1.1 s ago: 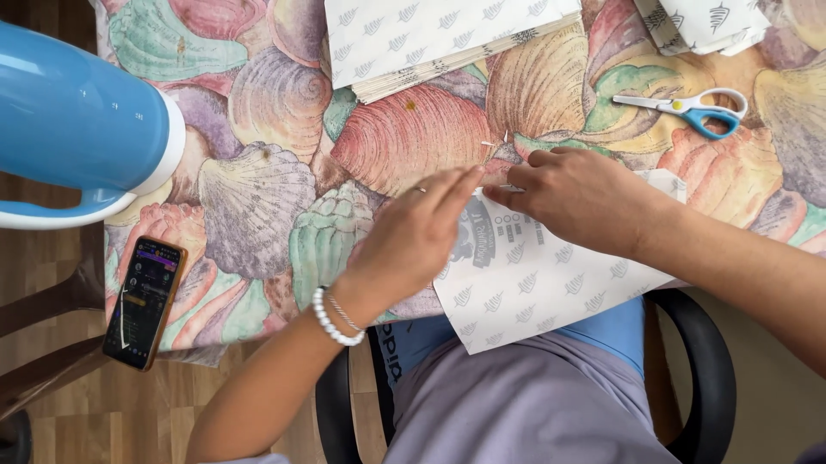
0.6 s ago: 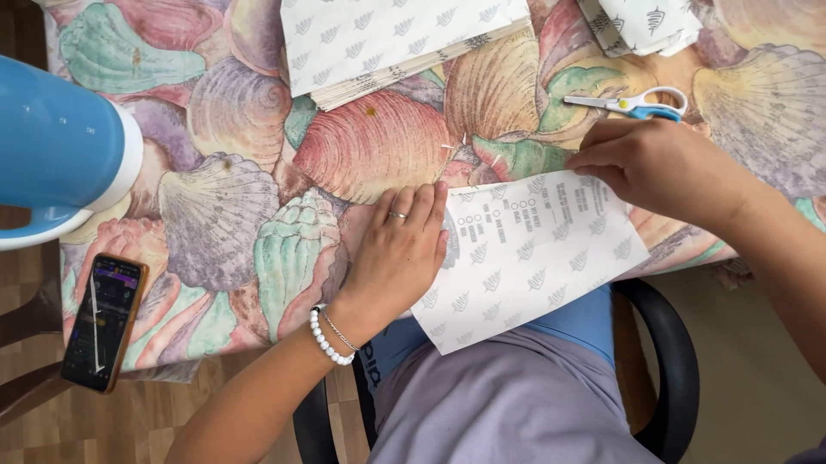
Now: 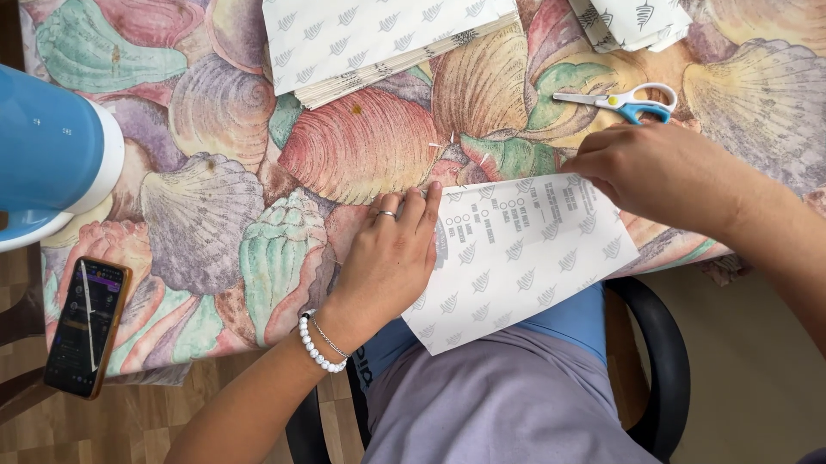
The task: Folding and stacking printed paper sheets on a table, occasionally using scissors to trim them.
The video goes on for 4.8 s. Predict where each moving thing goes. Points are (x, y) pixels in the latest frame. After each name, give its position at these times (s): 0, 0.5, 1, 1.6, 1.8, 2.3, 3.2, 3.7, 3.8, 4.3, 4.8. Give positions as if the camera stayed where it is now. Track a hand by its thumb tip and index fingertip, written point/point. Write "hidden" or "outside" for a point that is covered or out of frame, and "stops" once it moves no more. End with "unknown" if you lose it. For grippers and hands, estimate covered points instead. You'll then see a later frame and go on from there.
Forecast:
left hand: (431, 236)/(435, 182) (431, 244)/(446, 182) (432, 244)/(443, 187) (435, 240)/(453, 186) (435, 238)/(452, 188) (435, 241)/(455, 188) (483, 225)/(503, 176) (489, 224)/(510, 175) (491, 224)/(512, 176) (488, 228)/(514, 182) (510, 205)/(512, 177)
right hand: (588, 175)/(561, 175) (602, 191)/(559, 182) (613, 177)/(545, 176) (597, 173)/(495, 180) (591, 165)/(497, 180) (591, 179)/(557, 175) (647, 163)/(631, 133) (601, 183)/(576, 179) (584, 191)/(550, 176) (664, 176)/(655, 201) (551, 348)/(545, 293)

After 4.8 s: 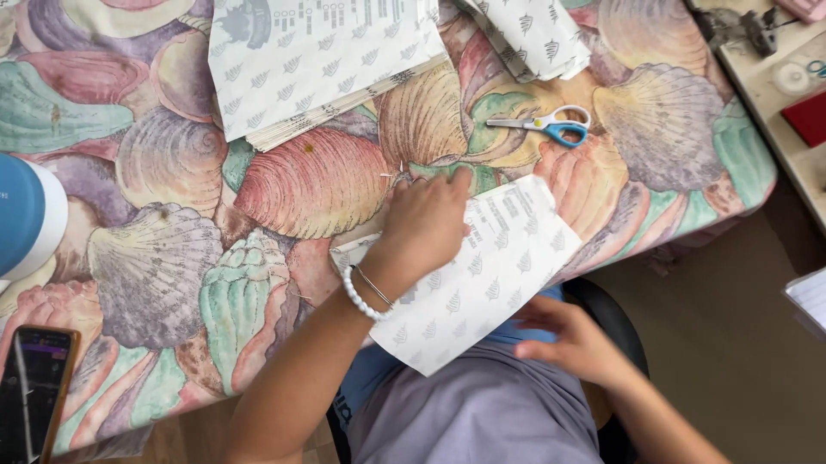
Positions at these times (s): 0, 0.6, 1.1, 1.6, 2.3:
white printed paper sheet: (462, 271) (500, 231) (473, 142) (467, 139) (464, 219)
left hand: (463, 222)/(461, 197) (484, 248)/(437, 145) (413, 153)/(402, 144) (399, 244)/(333, 136) (359, 227)/(365, 220)
right hand: (517, 352)/(506, 301) (544, 251)/(539, 242) (497, 179)/(483, 139) (528, 152)/(522, 113) (407, 211)/(365, 156)

